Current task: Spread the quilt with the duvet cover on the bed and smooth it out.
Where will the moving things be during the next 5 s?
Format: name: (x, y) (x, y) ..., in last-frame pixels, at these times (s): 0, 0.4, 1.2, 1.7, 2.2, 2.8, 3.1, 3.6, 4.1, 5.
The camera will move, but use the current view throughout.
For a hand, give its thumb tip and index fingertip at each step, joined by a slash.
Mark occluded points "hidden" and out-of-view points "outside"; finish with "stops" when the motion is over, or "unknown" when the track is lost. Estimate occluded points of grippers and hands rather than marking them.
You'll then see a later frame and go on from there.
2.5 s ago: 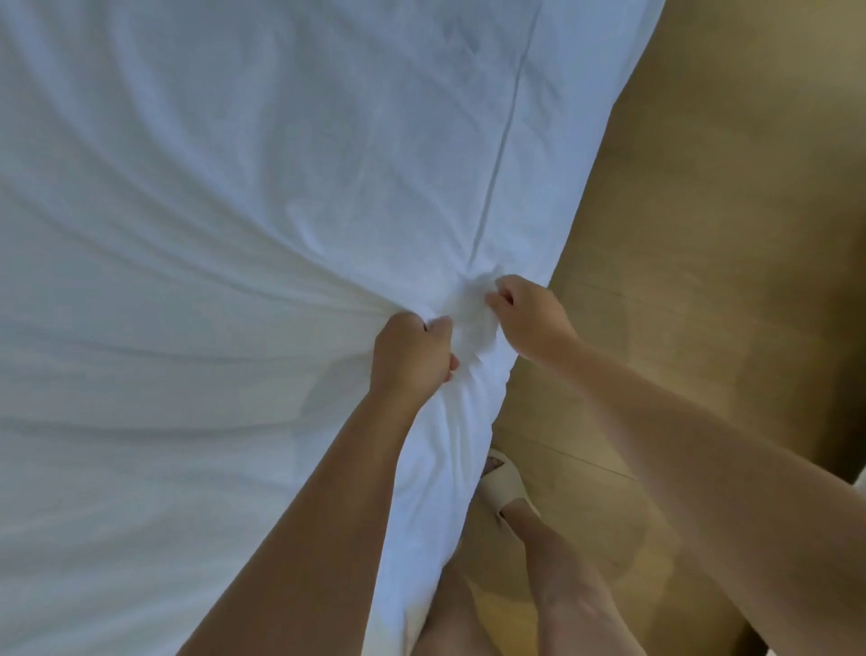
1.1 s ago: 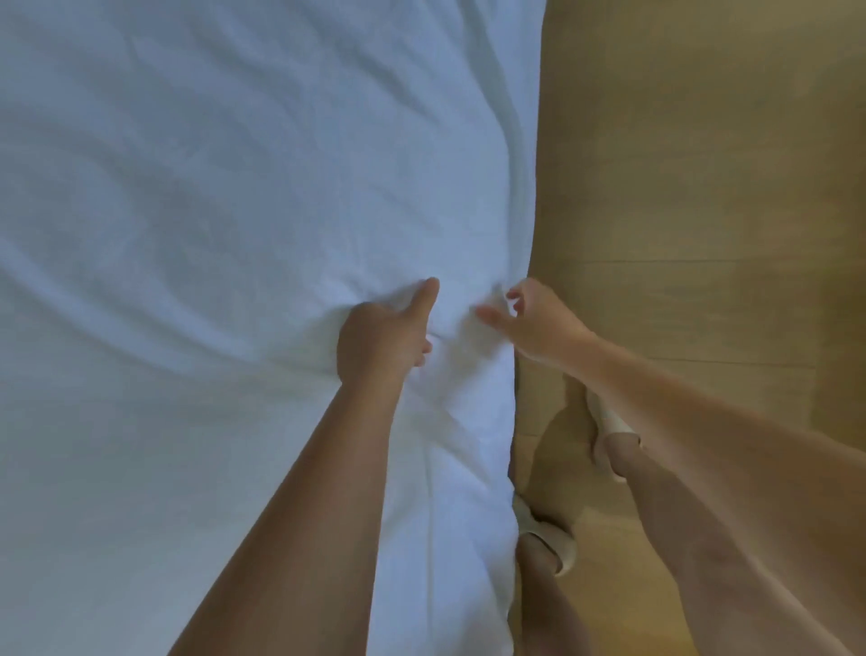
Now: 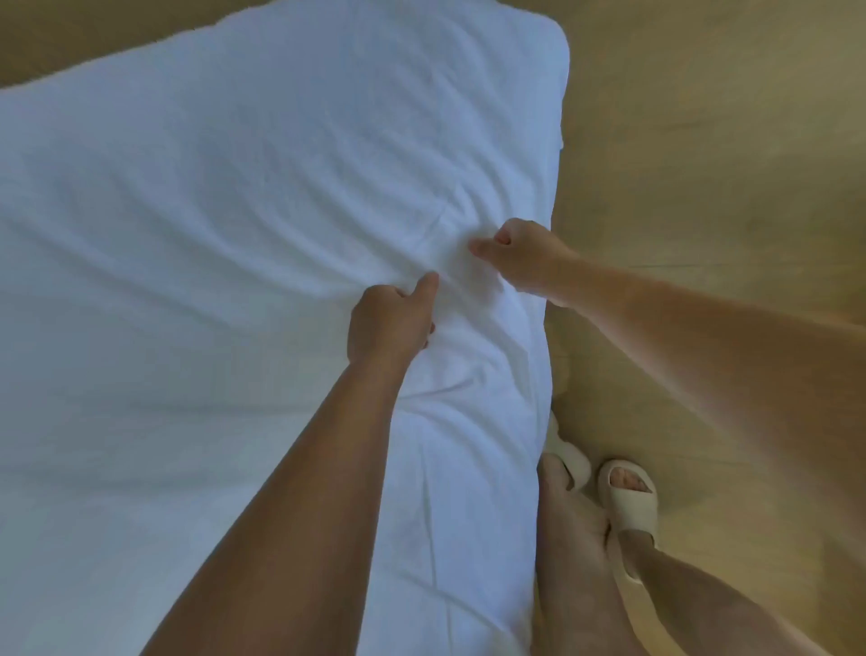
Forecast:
white quilt in duvet cover: (244, 338) (241, 247) (248, 209) (305, 218) (257, 259) (240, 347) (258, 380) (218, 195) (116, 108) outside
left hand: (428, 267)/(430, 314) (416, 206)/(432, 241) (455, 186)/(453, 191) (563, 185)/(610, 197) (486, 71)/(487, 92) (521, 105)/(500, 115) (609, 134)/(609, 146) outside outside outside
right hand: (471, 238)/(500, 259) (487, 220)/(494, 229) (494, 64)/(493, 118) (580, 22)/(569, 73) outside/(516, 62) outside outside outside outside outside

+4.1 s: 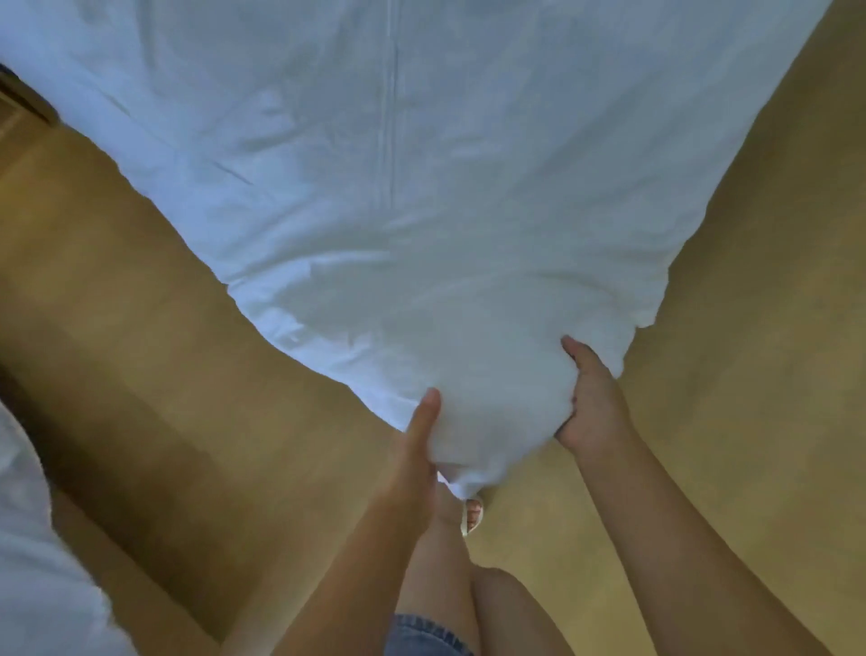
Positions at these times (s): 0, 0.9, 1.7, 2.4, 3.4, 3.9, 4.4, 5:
white quilt in duvet cover: (419, 162) (558, 43) outside outside (584, 125) (523, 85) (493, 205) (473, 251)
left hand: (443, 385)/(462, 381) (548, 482)/(538, 494) (602, 446)/(554, 406) (607, 520)/(567, 466) (621, 508)/(583, 500) (565, 436)/(535, 438) (576, 453)/(559, 457) (484, 396)/(471, 427)
right hand: (554, 338)/(534, 332) (641, 459)/(620, 438) (715, 310)/(684, 330) (618, 454)/(583, 501) (663, 416)/(661, 410) (655, 363)/(655, 363) (517, 356)/(514, 337) (537, 399)/(550, 387)

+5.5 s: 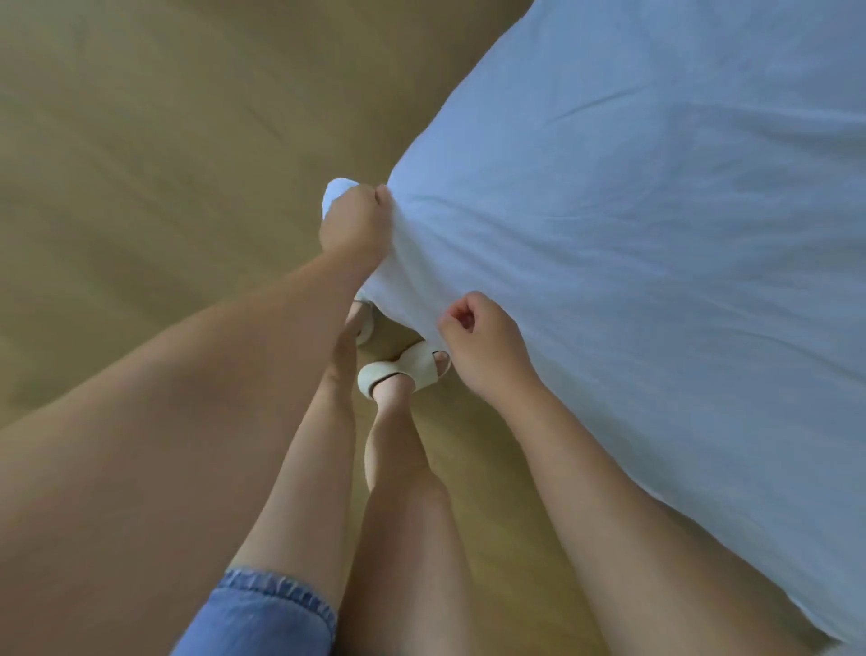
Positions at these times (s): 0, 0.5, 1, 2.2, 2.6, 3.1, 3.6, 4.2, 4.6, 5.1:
white quilt in duvet cover: (677, 257) (779, 274) (769, 337) (792, 366) (812, 384) outside outside outside outside outside
left hand: (366, 193)/(371, 224) (680, 303)/(702, 244) (656, 432)/(737, 391) (716, 440)/(705, 436) (735, 490)/(734, 481) (786, 534)/(782, 529) (730, 541)/(788, 541) (720, 532)/(790, 546) (833, 524)/outside (852, 568)/outside
right hand: (444, 312)/(444, 321) (644, 358)/(699, 346) (717, 459)/(736, 431) (724, 474)/(729, 473) (759, 524)/(722, 522) (743, 555)/(729, 563) (718, 519)/(713, 507) (715, 547)/(688, 532) (830, 554)/(835, 564) (863, 572)/outside

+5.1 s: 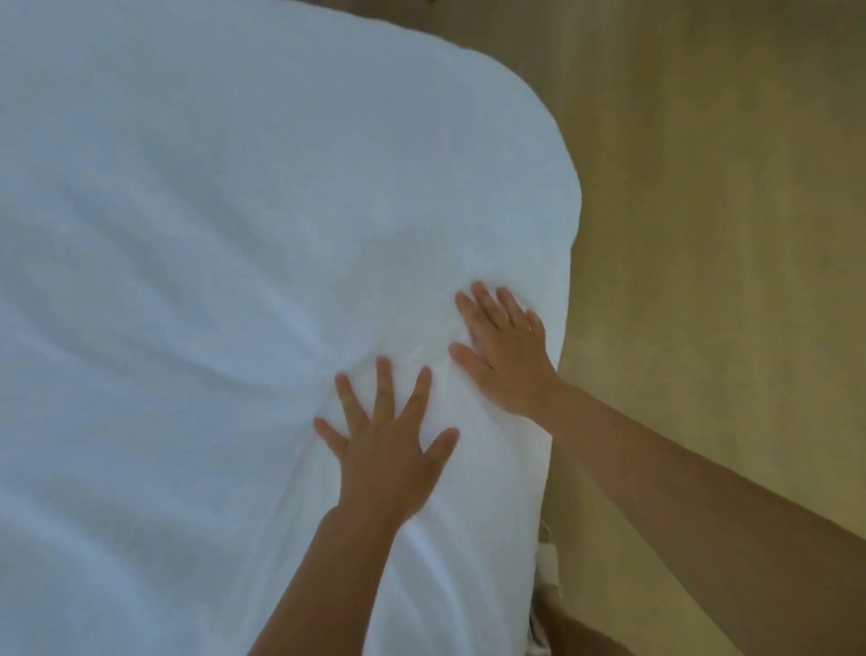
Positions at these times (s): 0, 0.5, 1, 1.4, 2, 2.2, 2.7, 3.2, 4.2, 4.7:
white quilt in duvet cover: (244, 311) (375, 181) (390, 157) (373, 154) (349, 156) (346, 154) (310, 159) (157, 165) outside outside
left hand: (455, 424)/(423, 359) (528, 238)/(475, 171) (522, 187)/(505, 159) (520, 187)/(505, 158) (514, 186)/(502, 160) (521, 173)/(506, 150) (305, 127)/(257, 116) (284, 119)/(257, 119) (23, 157)/outside (6, 306)/outside
right hand: (454, 343)/(460, 292) (569, 186)/(528, 215) (550, 174)/(515, 198) (527, 152)/(537, 164) (464, 123)/(492, 137) (480, 115)/(483, 126) (375, 86)/(370, 70) (268, 44)/(274, 32) (91, 64)/(77, 23) (64, 235)/(44, 205)

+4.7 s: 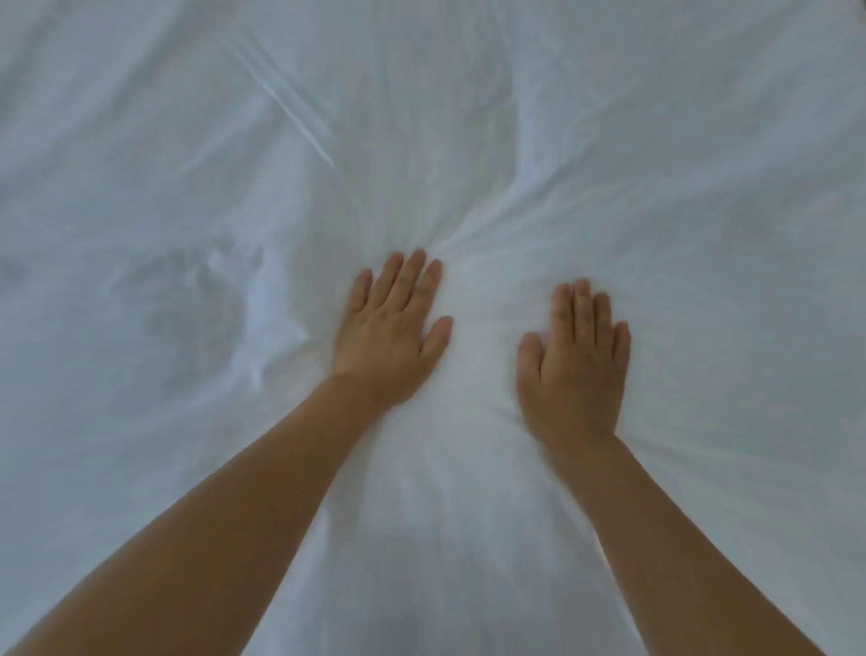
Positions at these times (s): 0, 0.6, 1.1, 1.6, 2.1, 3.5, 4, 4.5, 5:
white quilt in duvet cover: (433, 257) outside outside outside outside (296, 604) (380, 586) outside outside
left hand: (444, 317)/(434, 260) outside outside outside outside outside outside outside outside
right hand: (535, 338)/(564, 290) outside outside outside outside outside outside outside outside

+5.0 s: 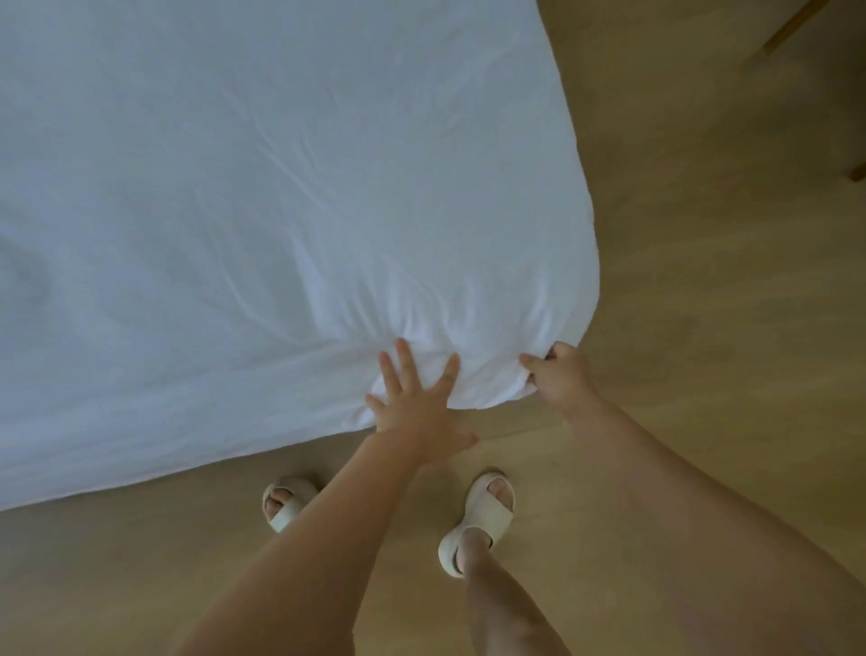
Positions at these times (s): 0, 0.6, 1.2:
white quilt in duvet cover: (284, 216) (267, 223) (223, 210)
left hand: (478, 432)/(453, 349) (442, 440)/(431, 369) (450, 459)/(436, 383)
right hand: (514, 353)/(529, 354) (466, 372)/(481, 384) (507, 438)/(516, 449)

